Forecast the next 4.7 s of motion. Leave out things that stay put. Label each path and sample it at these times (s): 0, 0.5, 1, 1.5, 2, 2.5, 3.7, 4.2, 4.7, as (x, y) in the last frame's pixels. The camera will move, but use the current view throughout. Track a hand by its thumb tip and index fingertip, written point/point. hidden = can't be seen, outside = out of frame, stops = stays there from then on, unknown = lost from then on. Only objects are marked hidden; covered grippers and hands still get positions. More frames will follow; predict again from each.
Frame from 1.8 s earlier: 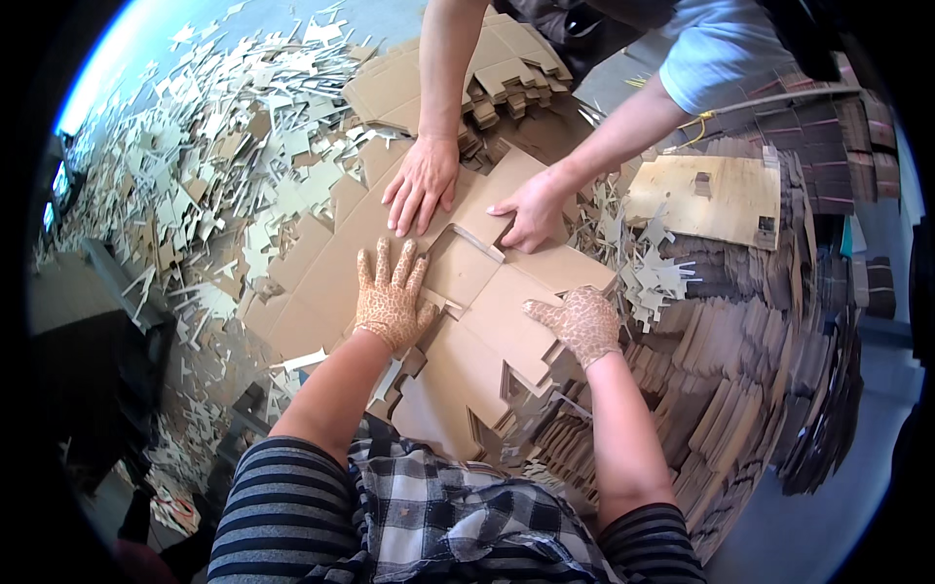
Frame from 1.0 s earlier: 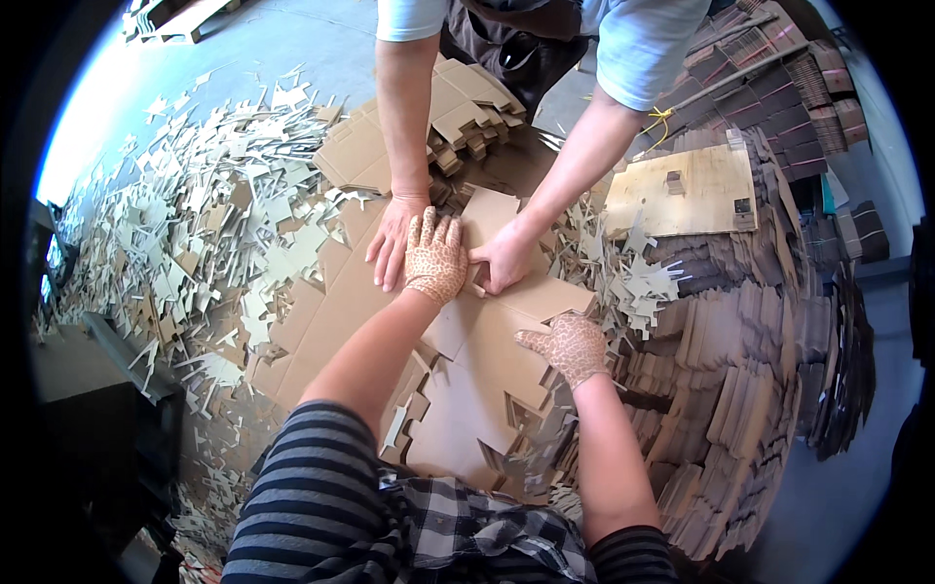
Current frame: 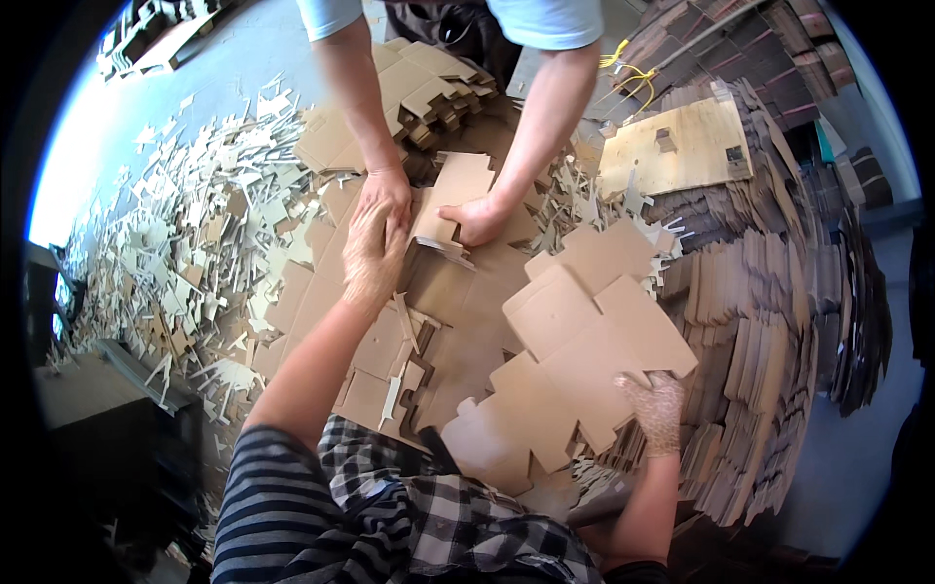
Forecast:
stack of brown die-cut cardboard blanks: (570, 365) (661, 453) (665, 535) (584, 540) (576, 558) (572, 549) (511, 536) (521, 512) (519, 501)
single brown cardboard offcut: hidden hidden hidden hidden hidden hidden (596, 537) (623, 498) (602, 487)
left hand: (407, 236)/(396, 210) (618, 477)/(634, 444) (578, 535)/(586, 500) (525, 559)/(537, 522) (517, 557)/(543, 524) (501, 549)/(524, 515) (477, 547)/(512, 514) (488, 537)/(506, 505) (490, 516)/(510, 489)
right hand: (620, 385)/(632, 369) (683, 485)/(702, 462) (728, 556)/(766, 546) (644, 543)/(668, 524) (633, 577)/(630, 556) (646, 581)/(634, 543) (617, 527)/(591, 508) (619, 512)/(587, 456) (600, 486)/(562, 457)

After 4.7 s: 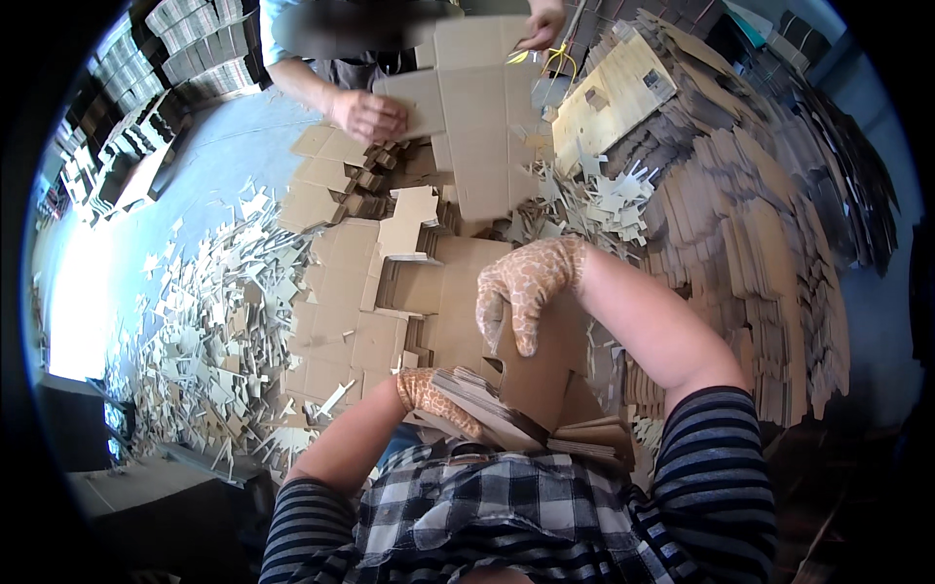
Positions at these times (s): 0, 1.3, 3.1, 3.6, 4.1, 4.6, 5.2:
stack of brown die-cut cardboard blanks: (504, 420) (578, 386) (466, 355) (453, 327) (461, 329) (462, 342) (358, 298)
single brown cardboard offcut: (541, 365) (706, 277) (556, 176) (596, 208) (637, 158) (631, 110) (656, 227)
left hand: (476, 436)/(496, 414) (529, 392)/(564, 341) (407, 384)/(455, 312) (400, 355)/(453, 292) (397, 348)/(454, 283) (395, 342)/(456, 274) (308, 336)/(340, 295)
right hand: (530, 359)/(496, 347) (719, 263)/(693, 228) (574, 233)/(591, 102) (608, 282)/(613, 268) (632, 211)/(637, 191) (717, 120)/(703, 121) (675, 230)/(669, 232)

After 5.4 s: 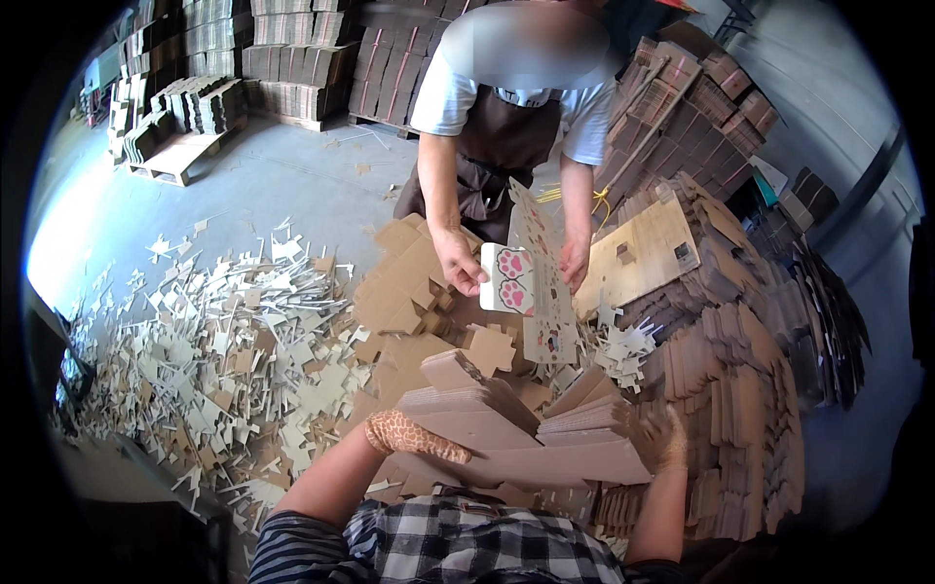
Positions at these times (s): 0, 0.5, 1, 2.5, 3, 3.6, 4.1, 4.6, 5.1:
stack of brown die-cut cardboard blanks: (519, 438) (519, 371) (456, 413) (571, 440) (585, 449) (585, 457) (638, 482) (629, 483) (600, 461)
left hand: (463, 461)/(485, 424) (461, 407)/(470, 374) (406, 452)/(393, 413) (524, 480)/(515, 415) (571, 430)/(560, 396) (546, 422)/(533, 404) (540, 421)/(525, 397) (590, 508)/(565, 467) (602, 450)/(580, 437)
right hand: (670, 413)/(657, 409) (555, 452)/(560, 415) (467, 449)/(472, 434) (625, 480)/(627, 439) (629, 462)/(623, 424) (634, 474)/(640, 428) (636, 492)/(668, 450) (646, 465)/(656, 419) (646, 444)/(637, 405)

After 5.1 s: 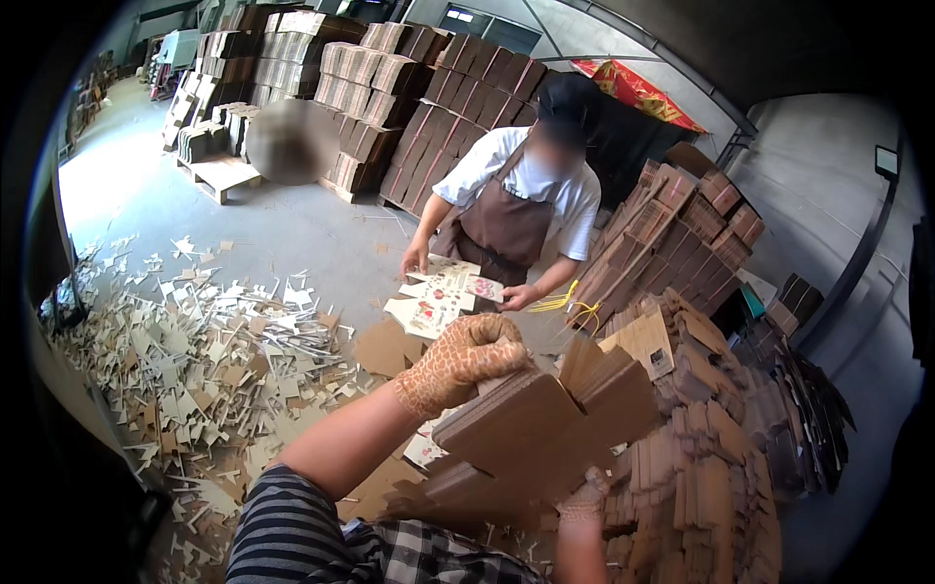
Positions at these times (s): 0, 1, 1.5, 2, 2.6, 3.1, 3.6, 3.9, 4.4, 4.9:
stack of brown die-cut cardboard blanks: (541, 445) (559, 411) (521, 415) (527, 386) (553, 387) (576, 385) (494, 416) (435, 391) (390, 476) (380, 477)
left hand: (523, 353)/(514, 362) (526, 309)/(514, 315) (496, 353)/(507, 331) (493, 293)/(477, 298) (489, 252)/(487, 257) (463, 259)/(459, 236) (462, 405)/(462, 381) (408, 372)/(389, 369) (382, 459)/(371, 449) (387, 466)/(376, 454)
right hand: (590, 467)/(585, 437) (604, 464)/(621, 438) (568, 443)/(567, 423) (578, 437)/(593, 418) (593, 445)/(614, 425) (593, 465)/(608, 444) (533, 463)/(530, 450) (444, 435)/(437, 433) (418, 535)/(407, 531) (435, 478)/(436, 483)

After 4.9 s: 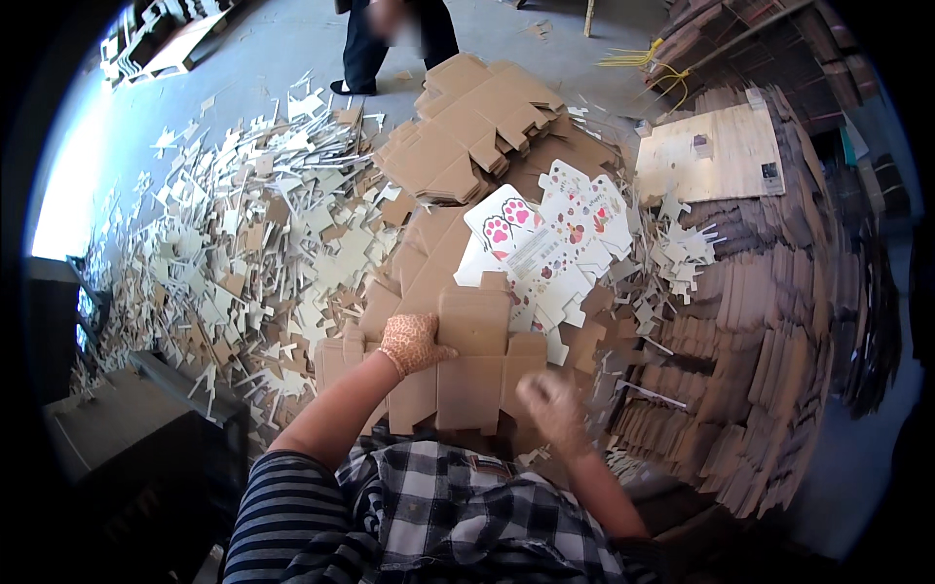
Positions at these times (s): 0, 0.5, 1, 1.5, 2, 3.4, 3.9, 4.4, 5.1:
stack of brown die-cut cardboard blanks: (446, 372) (454, 366) (452, 365) (454, 363) (454, 357) (464, 390) (527, 441) (506, 436) (505, 455)
white paw-print box blank: (544, 248) (556, 249) (560, 255) (555, 250) (568, 247) (539, 255) stops
left hand: (452, 356)/(435, 334) (455, 360)/(432, 337) (455, 361)/(430, 343) (455, 358)/(430, 341) (455, 356)/(432, 341) (450, 401)/(415, 372) (505, 469)/(483, 432) (491, 464)/(511, 428) (508, 465)/(517, 435)
right hand: (522, 386)/(523, 385) (469, 263)/(490, 274) (470, 267)/(490, 278) (468, 272)/(490, 276) (473, 267)/(490, 273) (579, 283)/(594, 269) (612, 457)/(631, 425) (568, 443)/(571, 426) (562, 487)/(567, 485)

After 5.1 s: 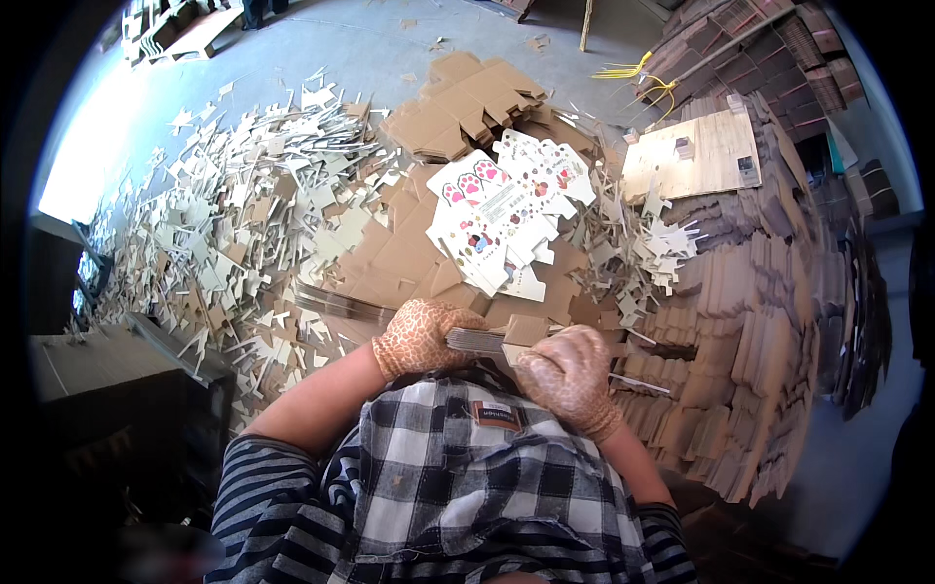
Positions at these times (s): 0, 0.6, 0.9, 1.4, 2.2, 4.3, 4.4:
stack of brown die-cut cardboard blanks: (467, 336) (459, 341) (464, 339) (468, 341) (466, 335) (434, 95) (438, 98)
left hand: (472, 357)/(481, 328) (471, 359)/(477, 329) (471, 359)/(474, 329) (469, 359)/(476, 330) (478, 348)/(482, 323) (385, 140)/(373, 140) (391, 140)/(377, 138)
right hand: (522, 368)/(526, 359) (522, 343)/(530, 341) (588, 332)/(587, 330) (529, 343)/(539, 297) (515, 332)/(520, 324) (471, 107)/(468, 115) (471, 107)/(469, 116)

